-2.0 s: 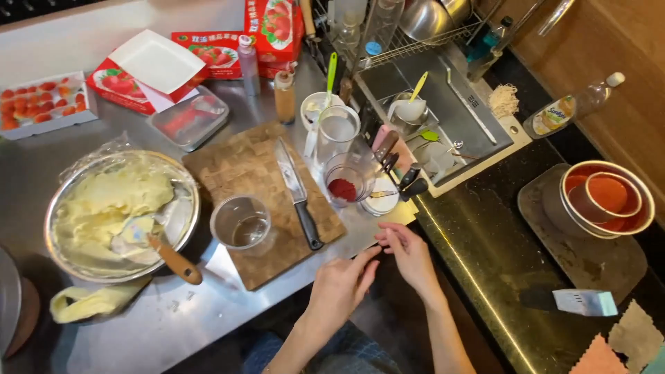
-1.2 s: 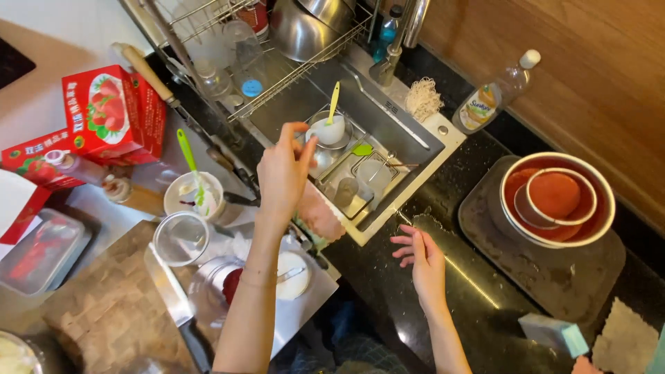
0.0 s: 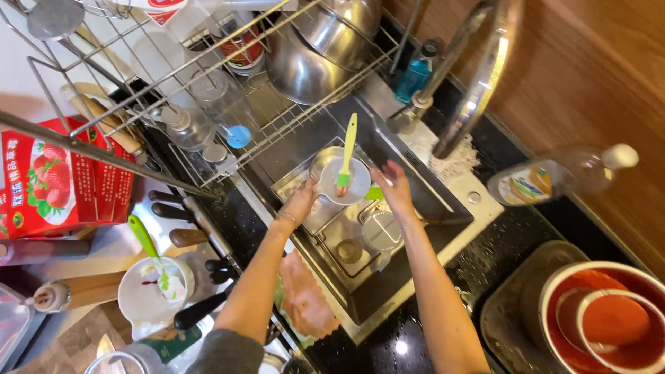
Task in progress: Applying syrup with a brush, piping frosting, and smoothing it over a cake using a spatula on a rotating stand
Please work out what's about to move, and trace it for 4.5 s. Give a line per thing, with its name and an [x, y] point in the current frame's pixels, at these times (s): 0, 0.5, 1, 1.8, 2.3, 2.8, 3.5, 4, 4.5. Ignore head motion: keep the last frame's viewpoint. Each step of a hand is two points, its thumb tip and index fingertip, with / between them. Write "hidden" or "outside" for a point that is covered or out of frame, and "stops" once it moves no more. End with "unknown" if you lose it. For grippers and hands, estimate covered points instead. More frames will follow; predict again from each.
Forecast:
white plastic measuring cup: [344, 181] [425, 351] outside outside outside outside outside outside hidden
yellow and green pastry brush: [348, 154] [483, 365] outside outside outside outside outside outside hidden
left hand: [319, 198]/[317, 186] [377, 358]/[375, 345] outside outside outside outside outside outside outside
right hand: [370, 170]/[389, 161] [480, 344]/[467, 336] outside outside outside outside outside outside unknown

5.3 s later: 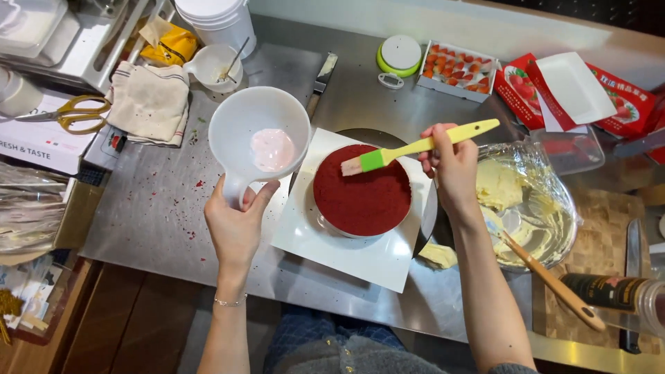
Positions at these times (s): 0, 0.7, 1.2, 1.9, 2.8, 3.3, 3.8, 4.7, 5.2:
white plastic measuring cup: [259, 135] [259, 138] [274, 137] [337, 157] [256, 148] [264, 161] [277, 165] [305, 164] [277, 154]
yellow and green pastry brush: [418, 146] [412, 160] [440, 212] [391, 173] [386, 183] [380, 225] [414, 225] [424, 197] [429, 197]
left hand: [278, 184]/[253, 200] [276, 185]/[249, 196] [284, 185]/[258, 192] [321, 209]/[311, 210] [279, 195]/[253, 208] [280, 207]/[256, 217] [288, 210]/[263, 220] [302, 212]/[288, 215] [291, 200]/[267, 209]
right hand: [437, 125]/[425, 135] [425, 147]/[414, 154] [452, 201]/[437, 207] [395, 156]/[387, 162] [405, 172]/[390, 176] [394, 212]/[381, 215] [428, 211]/[414, 219] [444, 182]/[423, 187] [449, 186]/[429, 189]

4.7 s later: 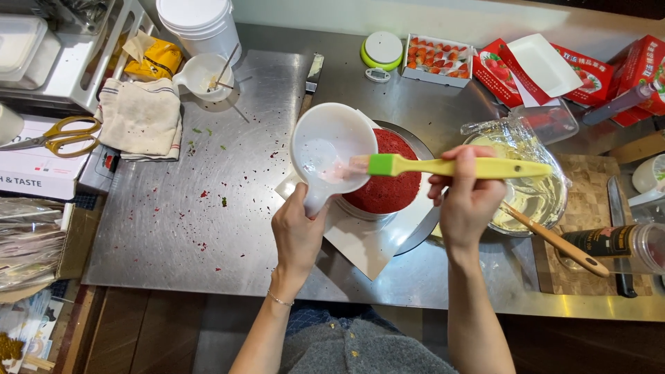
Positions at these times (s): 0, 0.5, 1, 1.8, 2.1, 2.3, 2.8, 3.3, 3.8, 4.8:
white plastic measuring cup: [334, 150] [307, 141] [307, 147] [323, 148] [364, 151] [376, 154] [324, 138] [329, 143] [316, 155] [300, 167]
yellow and green pastry brush: [449, 166] [447, 169] [439, 163] [474, 190] [430, 169] [405, 177] [461, 193] [445, 165] [458, 195] [425, 189]
left hand: [328, 199]/[316, 204] [317, 189]/[294, 200] [320, 192]/[295, 204] [323, 196]/[305, 202] [343, 202]/[337, 200] [349, 209]/[351, 208] [324, 187]/[305, 195] [330, 190]/[308, 200] [321, 199]/[300, 210] [314, 206]/[292, 230]
right hand: [469, 148]/[447, 157] [467, 155]/[447, 161] [455, 151]/[439, 158] [492, 173]/[471, 181] [440, 153]/[426, 161] [406, 166]/[400, 168] [481, 183]/[463, 188] [458, 156]/[446, 160] [471, 183]/[457, 189] [435, 173]/[426, 182]

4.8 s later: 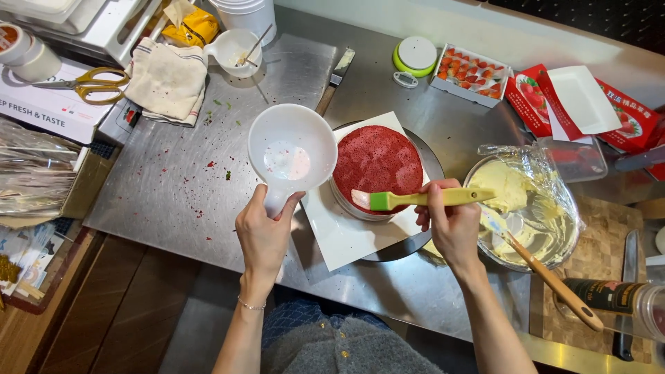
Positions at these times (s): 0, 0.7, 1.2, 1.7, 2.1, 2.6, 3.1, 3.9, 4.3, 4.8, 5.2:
white plastic measuring cup: [292, 149] [326, 139] [305, 130] [277, 139] [275, 145] [239, 150] [239, 142] [246, 135] stops
yellow and green pastry brush: [421, 198] [384, 146] [435, 161] [414, 209] [416, 212] [455, 176] [452, 165] [385, 170] [259, 133] [260, 151] [260, 151]
left hand: [304, 193]/[278, 212] [309, 193]/[300, 193] [308, 181]/[287, 186] [289, 187]/[266, 197] [294, 190]/[269, 204] [260, 191]/[240, 200] [252, 169]/[238, 172] [226, 197]/[210, 183] [203, 203]/[197, 189] [263, 257]/[260, 244] [423, 305]/[424, 289]
right hand: [434, 184]/[423, 192] [388, 127]/[381, 137] [465, 143]/[442, 150] [431, 197]/[416, 205] [432, 196]/[415, 204] [474, 158]/[455, 169] [471, 151]/[452, 158] [395, 160]/[384, 163] [253, 127]/[254, 128] [445, 294]/[422, 280] [434, 278]/[446, 262]

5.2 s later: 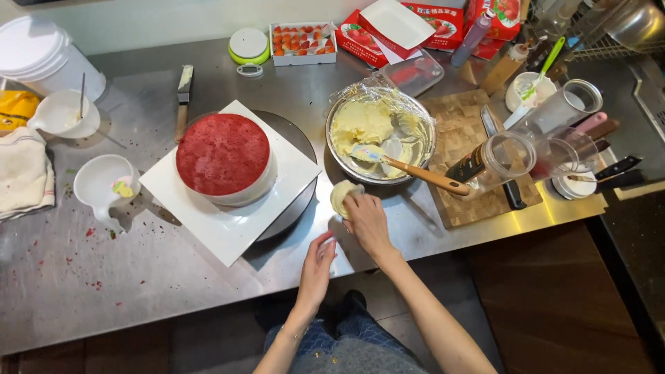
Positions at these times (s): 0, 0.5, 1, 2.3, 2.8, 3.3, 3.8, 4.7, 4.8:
piping bag of frosting: [345, 197] [412, 218] [231, 178] [206, 120] [181, 119] [183, 117] [195, 112] [206, 107] [204, 108]
red velvet layer cake: [224, 158] [224, 158] [224, 158] [224, 156] [243, 163] [246, 165] [250, 167] [260, 159] [261, 157]
white square cake board: [231, 183] [231, 183] [231, 183] [230, 181] [245, 186] [250, 189] [255, 185] [261, 172] [260, 170]
left hand: [331, 245]/[333, 233] [432, 186]/[430, 217] outside/[180, 0] [174, 222]/[185, 215] [204, 253]/[213, 242] [216, 273]/[218, 239] [205, 262]/[201, 225] [225, 276]/[228, 245] [217, 277]/[219, 243]
right hand: [348, 221]/[346, 202] [386, 219]/[400, 229] [183, 161]/[182, 249] [195, 96]/[200, 133] [168, 98]/[179, 131] [172, 92]/[184, 126] [188, 90]/[196, 122] [197, 84]/[207, 114] [195, 84]/[204, 114]

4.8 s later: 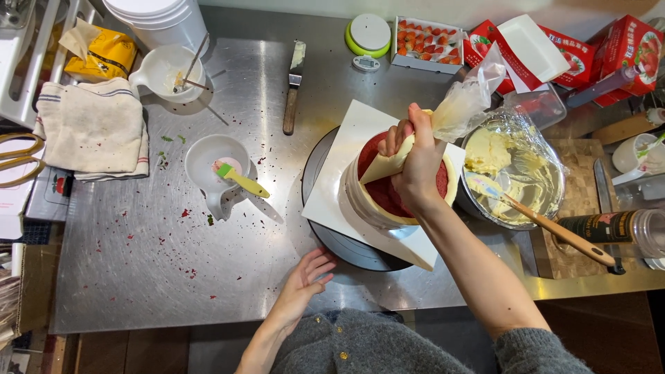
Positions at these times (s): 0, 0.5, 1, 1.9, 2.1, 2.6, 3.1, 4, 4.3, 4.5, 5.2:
piping bag of frosting: [419, 138] [411, 134] [404, 130] [436, 109] [456, 112] [523, 148] [591, 233] outside outside outside [574, 213]
red velvet layer cake: [400, 178] [395, 172] [389, 174] [386, 187] [388, 187] [389, 183] [369, 179] stops
white square cake board: [387, 187] [378, 185] [369, 186] [374, 202] [375, 206] [377, 204] [352, 198] stops
dark round cake turntable: [377, 195] [375, 194] [374, 194] [376, 194] [374, 194] [371, 190] [360, 177] stops
left hand: [323, 289]/[323, 251] [308, 285]/[312, 245] [305, 283]/[307, 248] [330, 299]/[326, 264] [343, 314]/[343, 263] [352, 303]/[344, 260] [632, 236]/[612, 194] outside/[663, 199] outside outside/[654, 206] [537, 206]/[530, 200]
right hand: [409, 105]/[410, 141] [401, 105]/[406, 132] [394, 101]/[401, 129] [421, 86]/[426, 111] [442, 89]/[450, 119] [511, 117]/[497, 147] [559, 246]/[574, 229] outside outside outside [610, 184]/[583, 188]

